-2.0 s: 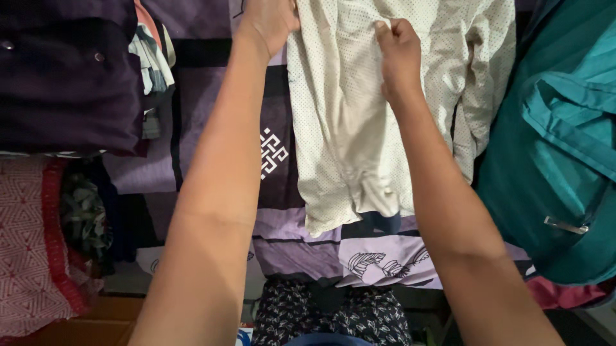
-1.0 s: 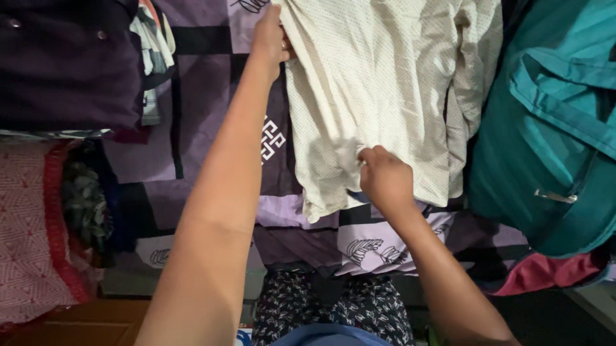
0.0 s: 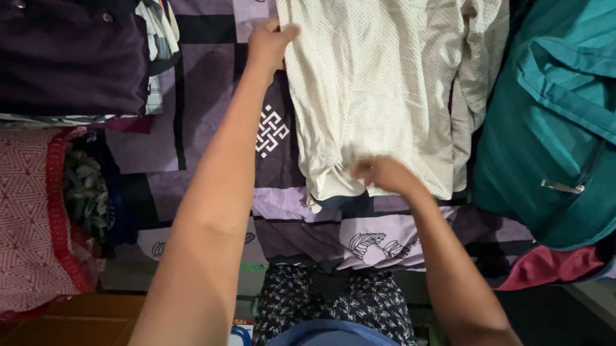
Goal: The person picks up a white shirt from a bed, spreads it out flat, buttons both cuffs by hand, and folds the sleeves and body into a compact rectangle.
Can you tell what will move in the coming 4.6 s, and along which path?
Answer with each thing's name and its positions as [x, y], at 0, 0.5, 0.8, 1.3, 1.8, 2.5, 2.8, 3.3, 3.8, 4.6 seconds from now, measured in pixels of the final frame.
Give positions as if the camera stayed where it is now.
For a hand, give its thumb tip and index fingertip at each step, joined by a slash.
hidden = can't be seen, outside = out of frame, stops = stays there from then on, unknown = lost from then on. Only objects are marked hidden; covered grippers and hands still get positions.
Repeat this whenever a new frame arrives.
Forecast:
white dotted long-sleeved shirt: [380, 56] [376, 49] [374, 51] [370, 55] [376, 57] [371, 60] [372, 55] [366, 51] [366, 53] [370, 59]
left hand: [295, 28]/[293, 33] [277, 12]/[285, 23] [290, 24]/[291, 27] [307, 87]/[306, 90] [326, 183]/[319, 174] [334, 222]/[322, 179] [302, 166]/[290, 167] [292, 169]/[289, 175] [291, 114]/[282, 106] [328, 32]/outside
right hand: [350, 177]/[355, 170] outside/[383, 15] [362, 26]/[367, 37] [332, 164]/[349, 128] [343, 166]/[354, 159] [338, 179]/[327, 156] [345, 168]/[344, 161] [333, 155]/[337, 154] [367, 96]/[367, 86] [431, 18]/outside

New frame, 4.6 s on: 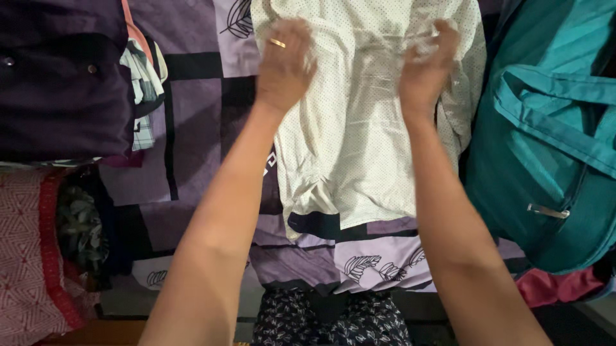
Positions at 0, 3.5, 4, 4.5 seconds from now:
white dotted long-sleeved shirt: [358, 85] [349, 103] [348, 98] [346, 95]
right hand: [416, 41]/[427, 22] [399, 155]/[407, 148] [327, 254]/[317, 230] [422, 237]/[411, 227]

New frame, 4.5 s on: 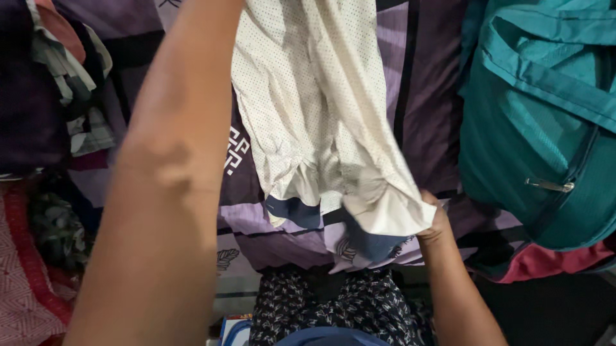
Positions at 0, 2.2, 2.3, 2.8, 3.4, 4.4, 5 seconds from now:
white dotted long-sleeved shirt: [316, 60] [298, 57] [300, 58] [287, 60] [293, 57] [293, 54] [300, 61]
left hand: outside/[266, 5] [274, 32]/[284, 33] [276, 36]/[285, 38] [276, 86]/[262, 78] [302, 172]/[291, 164] [314, 195]/[312, 187] [338, 183]/[334, 147]

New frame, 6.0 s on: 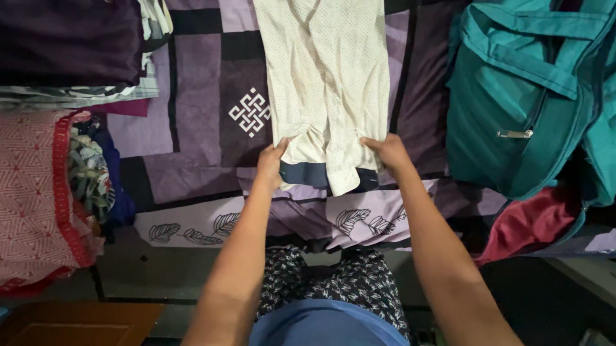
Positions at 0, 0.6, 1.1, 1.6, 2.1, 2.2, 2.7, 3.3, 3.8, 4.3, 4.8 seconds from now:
white dotted long-sleeved shirt: [327, 50] [323, 64] [325, 89] [322, 17] [324, 40] [324, 40] [313, 65] [314, 61] [309, 62] [312, 118] [321, 106]
left hand: [288, 140]/[296, 140] [309, 173]/[313, 168] [313, 201]/[316, 193] [260, 2]/[269, 19] [290, 63]/[285, 59] [295, 70]/[293, 65] [289, 113]/[295, 104] [297, 118]/[299, 101] [243, 102]/[267, 104] [228, 115]/[254, 108] [255, 125]/[263, 122]
right hand: [361, 141]/[363, 143] [359, 171]/[357, 173] [369, 193]/[364, 187] outside [355, 45]/[365, 38] [353, 54]/[358, 49] [343, 102]/[341, 101] [316, 149]/[297, 111] [316, 124]/[302, 112] [361, 77]/[356, 70] [378, 75]/[372, 65]

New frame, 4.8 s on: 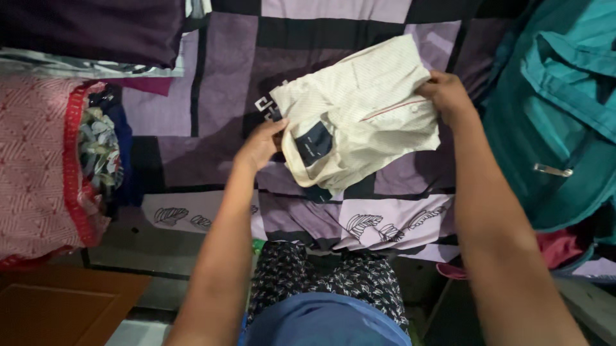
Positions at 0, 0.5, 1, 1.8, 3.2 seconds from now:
white dotted long-sleeved shirt: [356, 113] [364, 116] [365, 129] [368, 133] outside
left hand: [284, 122]/[291, 119] [326, 96]/[305, 76] [321, 131]/[298, 108] [338, 133]/[321, 126] outside
right hand: [420, 90]/[415, 79] [356, 175]/[350, 180] [347, 189]/[345, 189] [380, 150]/[369, 142] outside

